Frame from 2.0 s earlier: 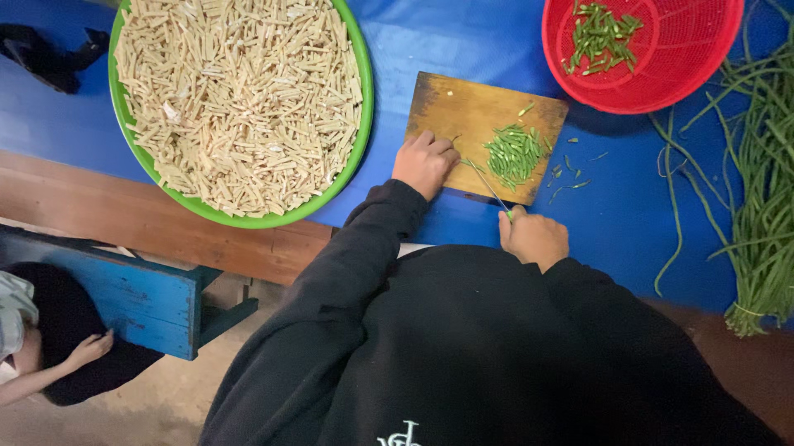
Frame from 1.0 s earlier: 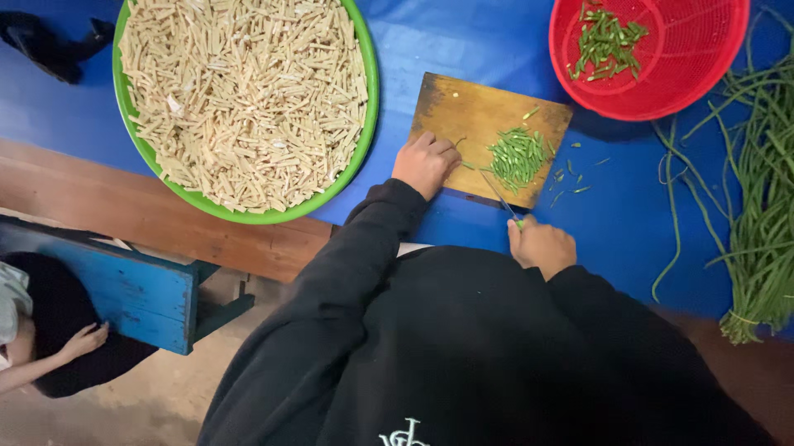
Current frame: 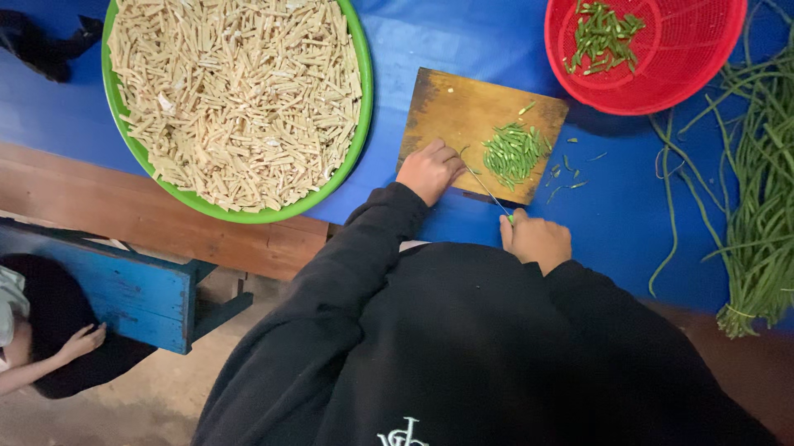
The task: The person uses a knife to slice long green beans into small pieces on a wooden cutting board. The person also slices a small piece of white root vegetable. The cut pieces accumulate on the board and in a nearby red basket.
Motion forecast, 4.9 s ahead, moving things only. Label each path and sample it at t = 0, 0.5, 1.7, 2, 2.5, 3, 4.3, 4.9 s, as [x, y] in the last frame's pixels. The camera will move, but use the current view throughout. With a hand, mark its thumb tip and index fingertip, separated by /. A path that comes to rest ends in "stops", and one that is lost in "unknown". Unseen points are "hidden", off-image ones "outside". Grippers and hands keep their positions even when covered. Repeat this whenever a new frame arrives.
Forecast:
small knife with green handle: [499, 203] [499, 203] [496, 202] [495, 202] [493, 201] [506, 200] [696, 192] [686, 190]
long curved green bean: [670, 202] [670, 202] [670, 202] [670, 202] [670, 202] [670, 202] [662, 214] [660, 224]
left hand: [462, 172]/[458, 167] [461, 171]/[458, 168] [454, 162]/[454, 158] [454, 162]/[453, 159] [450, 161]/[447, 163] [456, 157]/[452, 151] [456, 206]/[459, 195] [483, 194]/[486, 185]
right hand: [504, 220]/[521, 227] [504, 218]/[521, 226] [500, 217]/[517, 226] [500, 218]/[516, 227] [497, 216]/[513, 227] [502, 218]/[512, 228] [668, 220]/[674, 217] [669, 213]/[680, 218]

